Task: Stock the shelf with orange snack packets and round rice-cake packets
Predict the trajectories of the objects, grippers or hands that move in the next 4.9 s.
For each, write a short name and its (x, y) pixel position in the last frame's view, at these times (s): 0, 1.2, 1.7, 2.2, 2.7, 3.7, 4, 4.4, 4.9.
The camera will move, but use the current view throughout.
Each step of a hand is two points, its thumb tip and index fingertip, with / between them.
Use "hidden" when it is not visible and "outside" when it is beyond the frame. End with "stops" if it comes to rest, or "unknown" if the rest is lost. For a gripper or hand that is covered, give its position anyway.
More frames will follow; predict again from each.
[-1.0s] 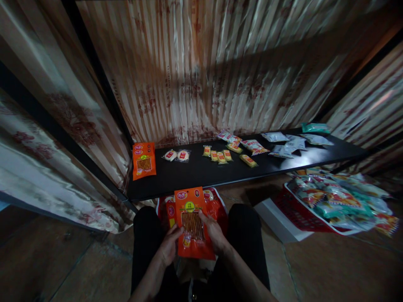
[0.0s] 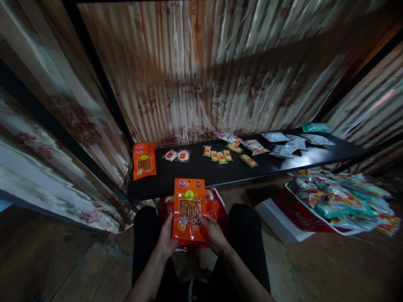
orange snack packet: (190, 210) (177, 193) (170, 182) (162, 173) (154, 168) (146, 165) stops
left hand: (176, 214)/(185, 214) (175, 201)/(182, 203) (159, 185)/(168, 184) (157, 179)/(158, 177) (146, 174)/(144, 167) (139, 173)/(140, 168) (140, 174)/(139, 168) (142, 172)/(142, 167) (144, 173)/(144, 167)

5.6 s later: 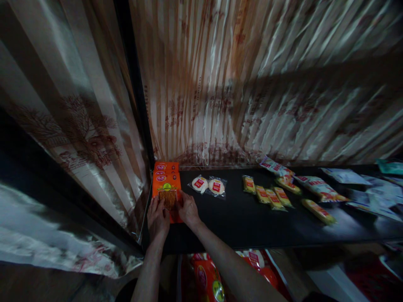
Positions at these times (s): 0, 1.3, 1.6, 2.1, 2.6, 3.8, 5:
left hand: (163, 209)/(164, 199) (167, 199)/(164, 189) (167, 199)/(164, 189) (167, 199)/(164, 188) (166, 199)/(165, 189) (203, 277)/(207, 255) outside
right hand: (180, 202)/(178, 191) (177, 179)/(175, 173) (176, 181)/(176, 173) (175, 183)/(176, 175) (174, 191)/(175, 180) outside/(205, 268) outside/(256, 294)

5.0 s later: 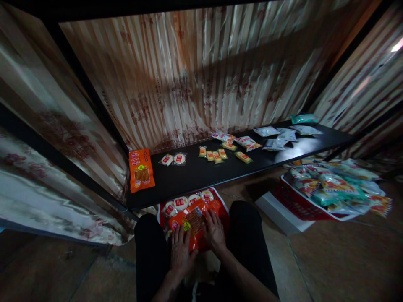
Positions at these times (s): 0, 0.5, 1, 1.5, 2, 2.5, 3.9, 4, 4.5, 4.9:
orange snack packet: (195, 221) (195, 223) (195, 221) (191, 221) (194, 220) (195, 222) (177, 231) (179, 230) (181, 229) (181, 223)
left hand: (193, 250)/(190, 230) (194, 250)/(192, 234) (188, 244)/(190, 232) (175, 233)/(181, 230) (175, 232)/(180, 230) (180, 236)/(181, 227) (172, 226)/(179, 225) (171, 225)/(179, 224) (171, 221)/(185, 221) (171, 218)/(176, 215)

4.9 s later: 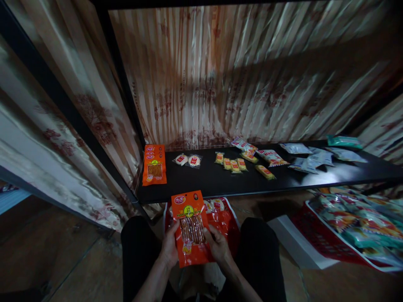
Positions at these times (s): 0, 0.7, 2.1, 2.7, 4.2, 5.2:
orange snack packet: (191, 228) (184, 202) (161, 171) (156, 170) stops
left hand: (182, 221)/(186, 219) (178, 207)/(177, 202) (155, 177)/(155, 172) (148, 176)/(151, 172) (153, 177)/(154, 172) (155, 177)/(157, 173)
right hand: (204, 229)/(200, 234) (193, 202)/(189, 204) (167, 175)/(167, 173) (164, 174)/(163, 171) (162, 169)/(164, 166) (168, 185)/(167, 175)

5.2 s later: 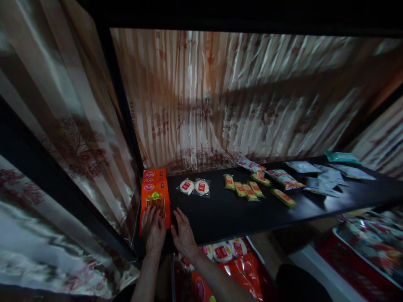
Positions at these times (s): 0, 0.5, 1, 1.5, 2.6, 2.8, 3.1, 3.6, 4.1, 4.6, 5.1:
orange snack packet: (205, 287) (205, 287) (205, 287) (211, 289) (210, 297) (210, 298) (211, 300) outside outside outside outside
left hand: (158, 217)/(160, 210) (188, 260)/(193, 244) outside outside outside outside outside outside outside outside outside
right hand: (175, 227)/(173, 212) (192, 262)/(185, 243) outside/(231, 291) outside/(243, 280) outside outside outside outside outside outside outside

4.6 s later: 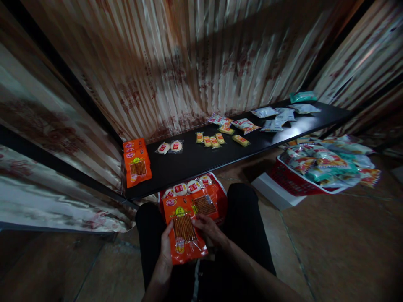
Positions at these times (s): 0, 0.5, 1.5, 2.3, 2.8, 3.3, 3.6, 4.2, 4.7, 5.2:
orange snack packet: (184, 229) (188, 227) (181, 211) (162, 191) (151, 177) (147, 172) (143, 170) stops
left hand: (175, 220)/(186, 220) (182, 226)/(183, 222) (174, 205)/(177, 201) (156, 185)/(159, 181) (146, 172)/(147, 165) (141, 168)/(138, 162) (136, 166)/(130, 161) (133, 170)/(128, 164) (140, 172)/(137, 166) (139, 173)/(136, 167)
right hand: (193, 221)/(192, 220) (195, 221)/(192, 214) (189, 210)/(183, 203) (167, 190)/(164, 186) (154, 177)/(155, 173) (149, 172)/(153, 166) (143, 168)/(148, 159) (146, 169)/(147, 159) stops

